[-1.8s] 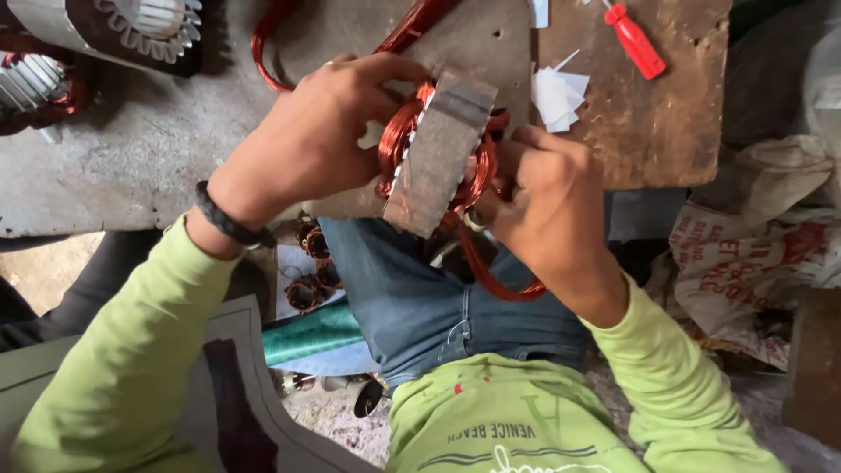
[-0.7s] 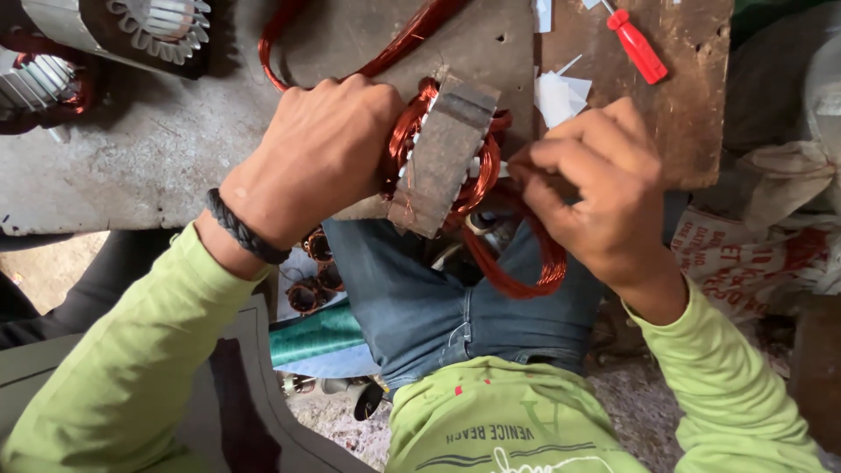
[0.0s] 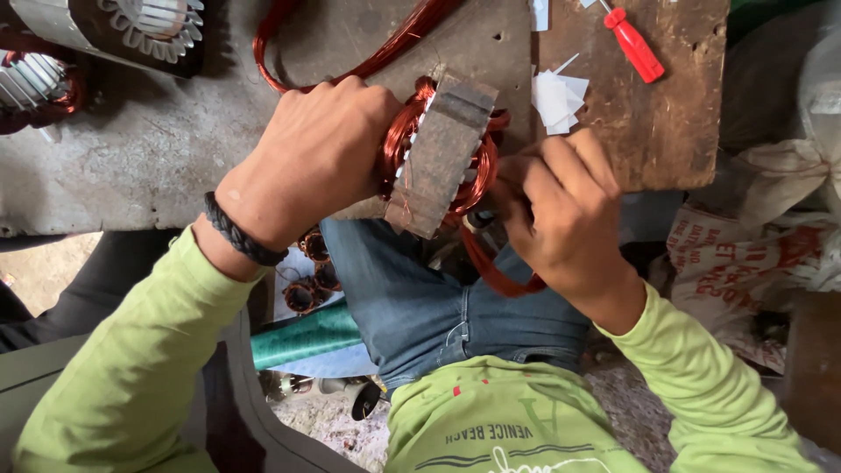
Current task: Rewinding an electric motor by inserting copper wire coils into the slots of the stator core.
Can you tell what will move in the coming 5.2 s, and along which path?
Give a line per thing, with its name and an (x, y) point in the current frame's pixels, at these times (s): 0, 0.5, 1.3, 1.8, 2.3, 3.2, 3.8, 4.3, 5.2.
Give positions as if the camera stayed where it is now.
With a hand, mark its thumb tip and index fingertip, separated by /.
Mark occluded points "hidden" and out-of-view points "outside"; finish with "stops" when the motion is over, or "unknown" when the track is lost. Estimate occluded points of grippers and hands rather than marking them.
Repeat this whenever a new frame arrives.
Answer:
steel stator core with copper windings: (440, 154) (438, 154) (434, 151) (418, 166) (410, 174) (415, 169) (423, 167) (423, 171) (419, 173)
copper wire coil: (499, 282) (501, 283) (498, 281) (542, 181) (523, 147) (510, 124) (532, 114) stops
left hand: (385, 139)/(375, 121) (383, 146)/(378, 121) (390, 156)/(408, 145) (397, 165)/(389, 143) (387, 152)/(372, 120) (386, 157)/(372, 125) (392, 155)/(378, 123) (383, 156)/(373, 127) (378, 159)/(371, 133)
right hand: (501, 182)/(504, 169) (491, 188)/(497, 169) (490, 183)/(504, 164) (404, 249)/(404, 186) (602, 96)/(582, 73) (560, 93)/(586, 138) (483, 172)/(474, 147) (492, 198)/(482, 189) (505, 179)/(523, 126)

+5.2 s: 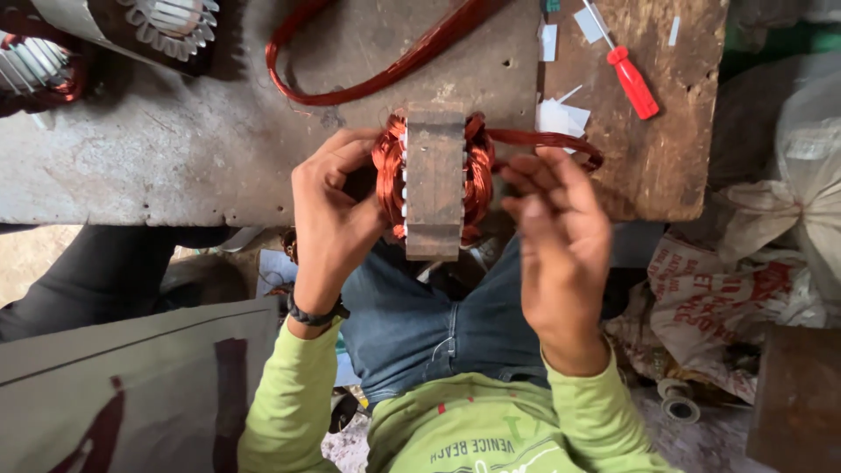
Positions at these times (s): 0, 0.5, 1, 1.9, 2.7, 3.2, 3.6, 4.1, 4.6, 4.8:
copper wire coil: (545, 141) (522, 159) (501, 167) hidden hidden hidden hidden hidden hidden hidden
left hand: (396, 168)/(390, 142) (402, 169)/(395, 142) (384, 163)/(360, 144) (372, 196)/(362, 182) (390, 202)/(383, 201) (384, 201)/(382, 177) (423, 179)/(412, 164) (397, 181)/(402, 172) (398, 195)/(411, 172) (402, 182)/(404, 166)
right hand: (519, 196)/(539, 148) (597, 168)/(593, 149) (505, 236)/(509, 228) (522, 189)/(504, 176) (501, 190)/(508, 179) (501, 192)/(502, 170) (498, 188)/(500, 175) (498, 203)/(505, 195) (492, 201)/(500, 193) (493, 212)/(502, 200)

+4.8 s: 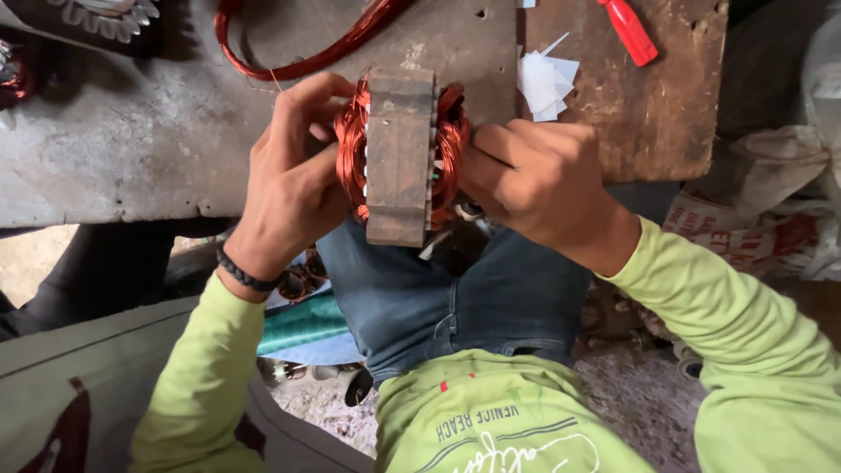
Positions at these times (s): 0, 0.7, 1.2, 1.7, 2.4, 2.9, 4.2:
steel stator core with copper windings: (399, 156) (409, 158) (406, 166) (400, 159) (402, 150) (386, 135) (390, 141)
red-handled screwdriver: (624, 24) (624, 24) (624, 24) (624, 24) (612, 16) (534, 222) (467, 190)
left hand: (365, 158)/(363, 141) (350, 158)/(348, 157) (370, 171)/(369, 148) (358, 171)/(347, 165) (350, 216)/(380, 133) (324, 150)/(361, 113) (360, 143)/(360, 120)
right hand: (462, 181)/(468, 167) (467, 175)/(469, 155) (467, 187)/(468, 171) (462, 173)/(465, 151) (589, 36)/(625, 6) (539, 224)/(523, 195) (466, 205)/(449, 188)

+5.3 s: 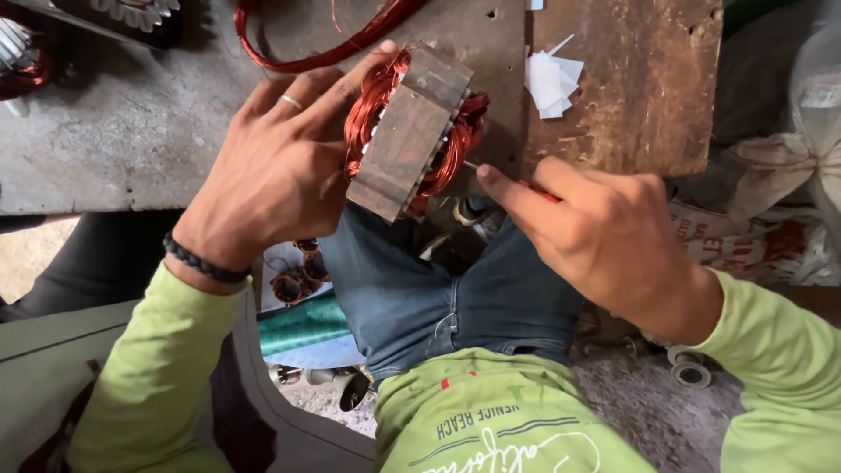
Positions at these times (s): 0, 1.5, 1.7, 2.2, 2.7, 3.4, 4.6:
red-handled screwdriver: (530, 188) (587, 91) stops
left hand: (339, 172)/(351, 158) (405, 222)/(374, 140) (403, 226)/(374, 133) (400, 217)/(383, 123) stops
right hand: (517, 203)/(476, 171) (485, 186)/(478, 180) (480, 170)/(474, 161) (541, 136)/(566, 79) (569, 181)/(572, 177) (562, 180)/(543, 159) (586, 176)/(574, 164)

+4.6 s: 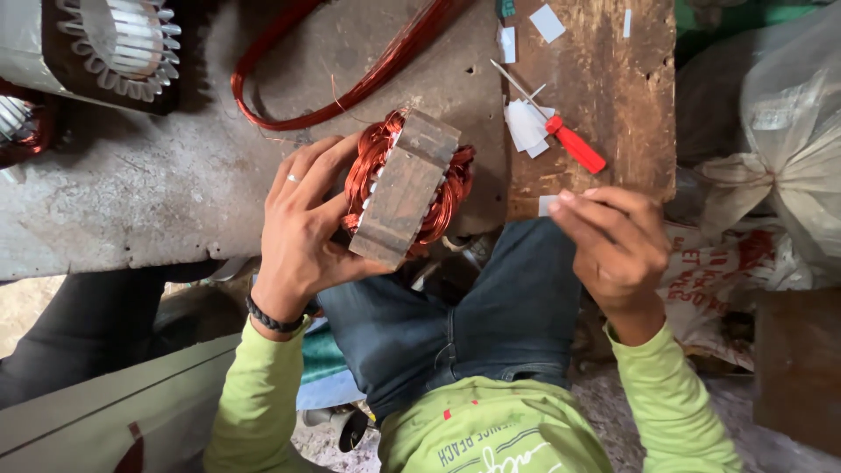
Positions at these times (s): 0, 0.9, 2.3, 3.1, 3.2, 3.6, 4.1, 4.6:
steel stator core with copper windings: (406, 188) (408, 187) (408, 188) (409, 187) (415, 173) (400, 152) (407, 142) (443, 148)
small white insulation paper strip: (549, 205) (457, 221) hidden hidden hidden hidden hidden hidden
left hand: (400, 260)/(377, 173) (400, 273)/(375, 179) (401, 275)/(375, 180) (402, 243)/(327, 157) (404, 214)/(334, 139) (380, 174)/(349, 118) (397, 149)/(357, 92) (523, 167)/(426, 28)
right hand: (567, 211)/(556, 202) (467, 220)/(469, 221) (452, 220)/(462, 210) (454, 224)/(453, 207) (448, 220)/(451, 205) (425, 201)/(431, 189) (455, 223)/(452, 207) (459, 277)/(439, 213)

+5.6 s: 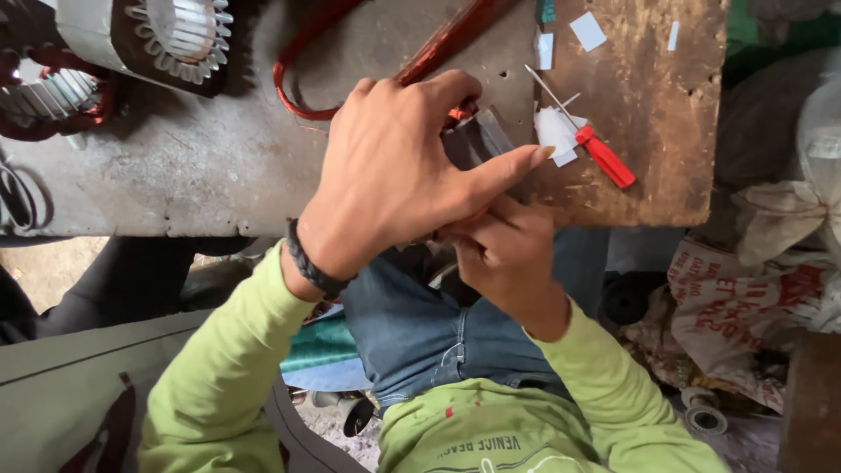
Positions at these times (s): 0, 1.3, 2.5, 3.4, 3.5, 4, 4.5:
steel stator core with copper windings: (467, 151) (479, 150) (444, 188) (458, 185) (461, 183) (448, 180) (453, 180)
left hand: (531, 160)/(461, 113) (541, 157)/(466, 88) (462, 256)/(407, 85) (427, 241)/(412, 194) (431, 245)/(416, 195) (383, 238)/(383, 180) (416, 189)/(424, 166)
right hand: (449, 221)/(449, 220) (466, 204)/(483, 204) (418, 343)/(461, 258) (518, 219)/(505, 200) (517, 219)/(508, 202) (525, 199)/(523, 182) (517, 198)/(502, 173)

